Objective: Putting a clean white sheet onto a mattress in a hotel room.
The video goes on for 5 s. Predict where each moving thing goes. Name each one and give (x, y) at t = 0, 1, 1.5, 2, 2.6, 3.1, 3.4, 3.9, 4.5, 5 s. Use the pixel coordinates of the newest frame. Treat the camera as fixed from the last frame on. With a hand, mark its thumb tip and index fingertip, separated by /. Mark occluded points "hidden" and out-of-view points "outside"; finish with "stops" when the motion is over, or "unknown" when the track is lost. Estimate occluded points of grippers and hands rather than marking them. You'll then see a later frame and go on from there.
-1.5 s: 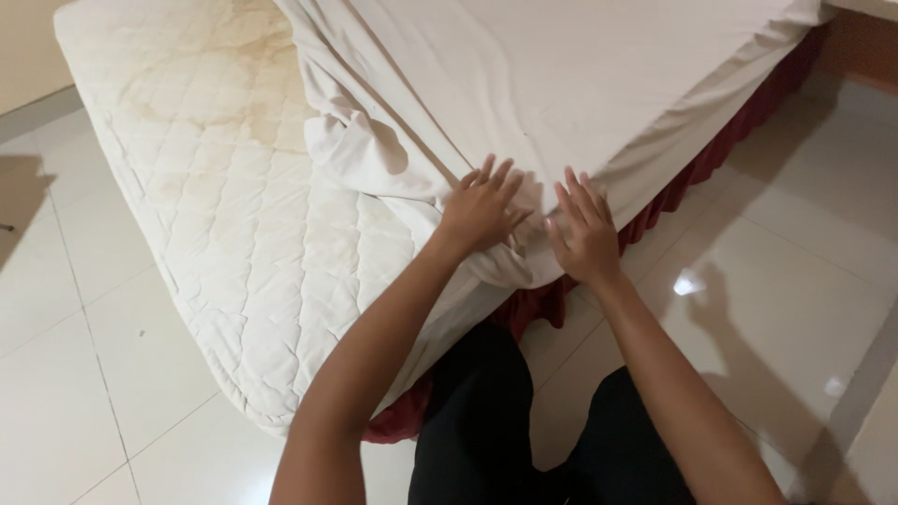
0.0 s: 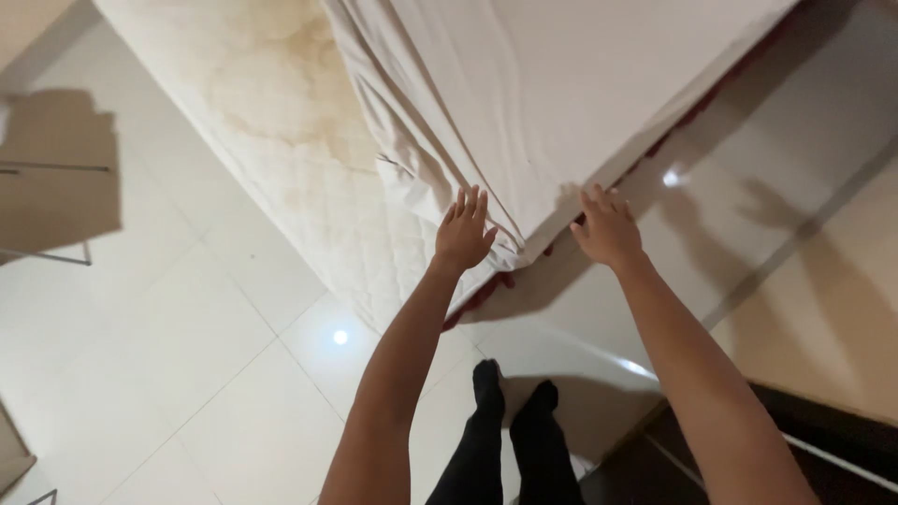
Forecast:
left hand: (494, 229)/(482, 190) (254, 283)/(201, 220) (61, 332)/outside outside outside outside outside outside outside outside
right hand: (573, 227)/(582, 192) (507, 219)/(512, 149) (349, 223)/(342, 154) (230, 154)/(216, 88) (198, 61)/(184, 5) (176, 7)/outside outside outside outside outside

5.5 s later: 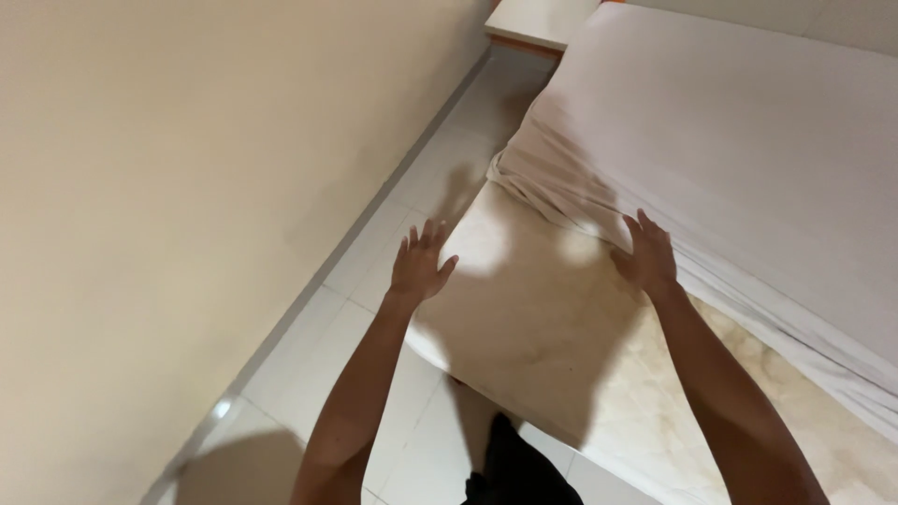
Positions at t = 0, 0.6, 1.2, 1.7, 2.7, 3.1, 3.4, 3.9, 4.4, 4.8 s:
white fitted sheet: (730, 168) (730, 168) (730, 168) (730, 168) (730, 168) (730, 168) (730, 168) (730, 168) (594, 143) (598, 148)
left hand: (454, 259)/(441, 225) (444, 224)/(440, 189) (456, 218)/(461, 183) (471, 220)/(482, 187) (497, 225)/(517, 184) (498, 224)/(520, 188) (517, 248)/(539, 210) (552, 256)/(578, 210) (575, 254)/(592, 216) (572, 234)/(591, 222)
right hand: (611, 253)/(627, 213) (608, 250)/(631, 218) (626, 284)/(659, 259) (617, 324)/(658, 302) (599, 320)/(641, 293) (575, 303)/(614, 271) (571, 296)/(607, 259) (607, 265)/(626, 232) (607, 243)/(621, 214) (621, 244)/(622, 222)

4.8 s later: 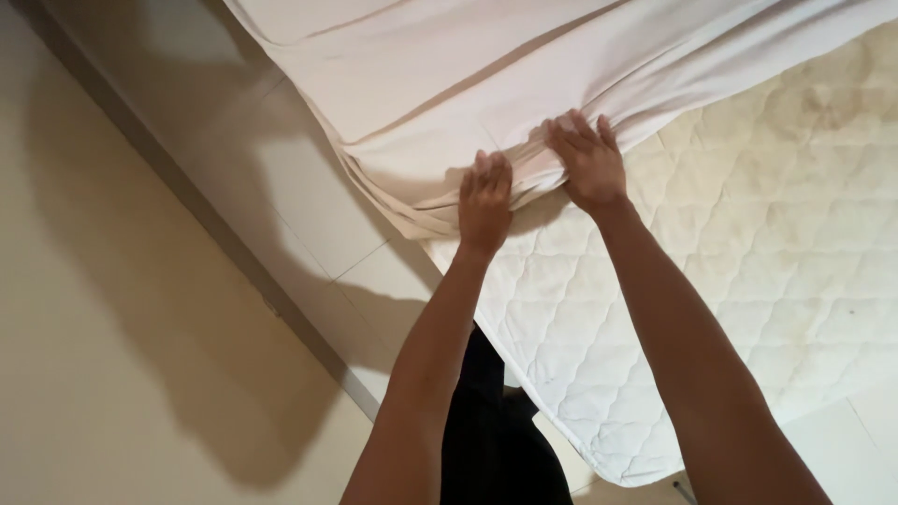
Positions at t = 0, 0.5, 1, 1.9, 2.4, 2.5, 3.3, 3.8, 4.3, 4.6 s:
white fitted sheet: (512, 77) (584, 87) (598, 97) (523, 139) (527, 146) (527, 148) (507, 154) (510, 154) (478, 180) (453, 201)
left hand: (494, 193)/(505, 161) (496, 202)/(507, 169) (504, 190)/(510, 164) (499, 198)/(505, 168) (500, 195)/(504, 163) (500, 194)/(504, 162) (530, 183)/(537, 146) (511, 151)/(521, 127) (480, 207)/(493, 183) (474, 211)/(488, 187)
right hand: (566, 159)/(546, 131) (571, 184)/(556, 159) (576, 184)/(561, 154) (569, 188)/(558, 159) (571, 185)/(561, 156) (572, 183)/(561, 155) (572, 165)/(555, 145) (582, 188)/(566, 146) (572, 200)/(565, 151) (507, 220)/(544, 151)

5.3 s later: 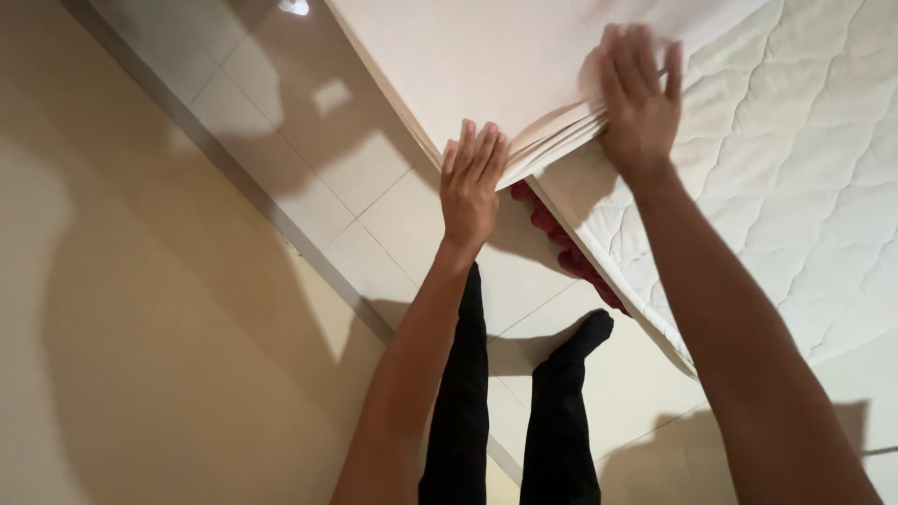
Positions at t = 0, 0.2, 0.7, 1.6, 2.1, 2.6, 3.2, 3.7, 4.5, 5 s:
white fitted sheet: (512, 63) (517, 56) (502, 66) (578, 84) (569, 71) (568, 77) (578, 81) (576, 66) (606, 87) (594, 79)
left hand: (487, 163)/(505, 137) (479, 170)/(502, 135) (480, 169)/(500, 134) (549, 185)/(576, 142) (544, 187)/(559, 159) (526, 198)/(548, 166) (542, 185)/(558, 158) (547, 193)/(561, 167) (531, 200)/(554, 166) (557, 202)/(575, 177)
right hand: (617, 77)/(604, 48) (546, 125)/(542, 88) (560, 84)/(555, 69) (568, 183)/(571, 148) (561, 143)/(568, 108) (581, 174)/(574, 143) (563, 200)/(571, 160) (576, 155)/(574, 129) (602, 217)/(607, 187) (587, 202)/(585, 177)

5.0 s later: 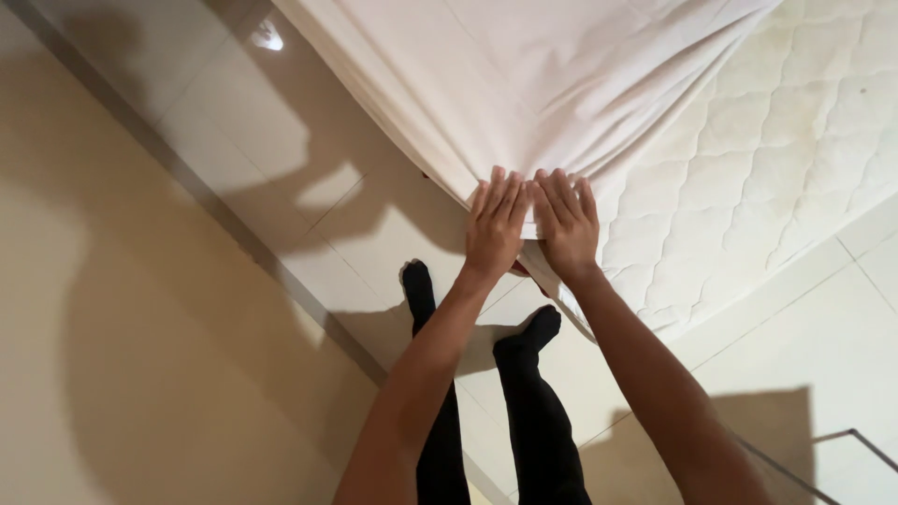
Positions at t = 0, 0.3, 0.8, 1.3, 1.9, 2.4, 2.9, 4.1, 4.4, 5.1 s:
white fitted sheet: (526, 87) (538, 87) (534, 92) (526, 100) (517, 83) (526, 113) (515, 106) (518, 139) (518, 149) outside
left hand: (514, 209)/(526, 183) (517, 214)/(529, 193) (516, 214)/(529, 187) (527, 209)/(539, 181) (518, 229)/(529, 192) (515, 224)/(532, 195) (531, 239)/(546, 217) (497, 247)/(526, 222) (490, 261)/(512, 237) (499, 307)/(518, 264)
right hand: (542, 205)/(535, 182) (574, 165)/(557, 137) (598, 168)/(593, 134) (558, 240)/(540, 206) (568, 160)/(560, 132) (582, 251)/(559, 225) (565, 205)/(563, 181) (560, 251)/(561, 221) (561, 276)/(544, 245) (624, 339)/(632, 282)

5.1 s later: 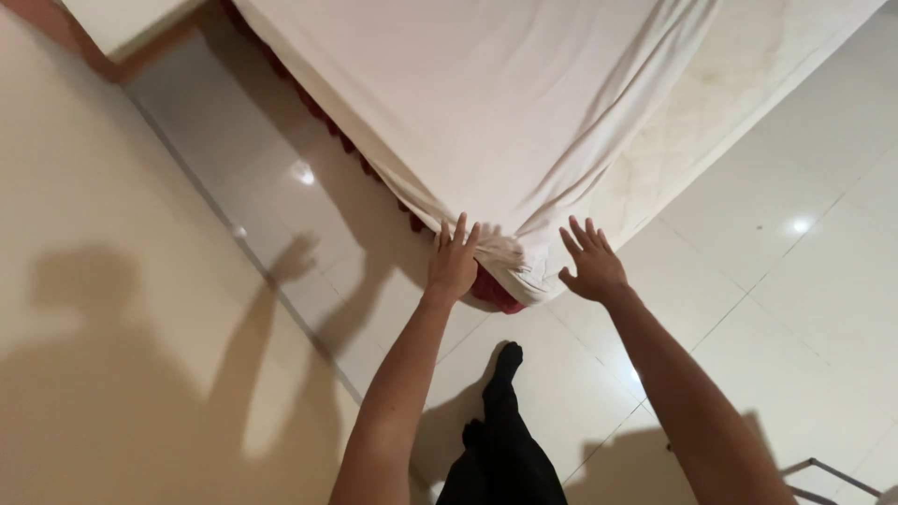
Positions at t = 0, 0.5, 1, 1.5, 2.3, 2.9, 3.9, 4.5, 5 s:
left hand: (467, 257)/(476, 223) (554, 234)/(571, 189) (659, 207)/(687, 148) (731, 165)/(756, 99) (780, 110)/(799, 44) outside outside outside outside
right hand: (563, 271)/(561, 227) (709, 275)/(722, 224) outside outside outside outside outside outside outside

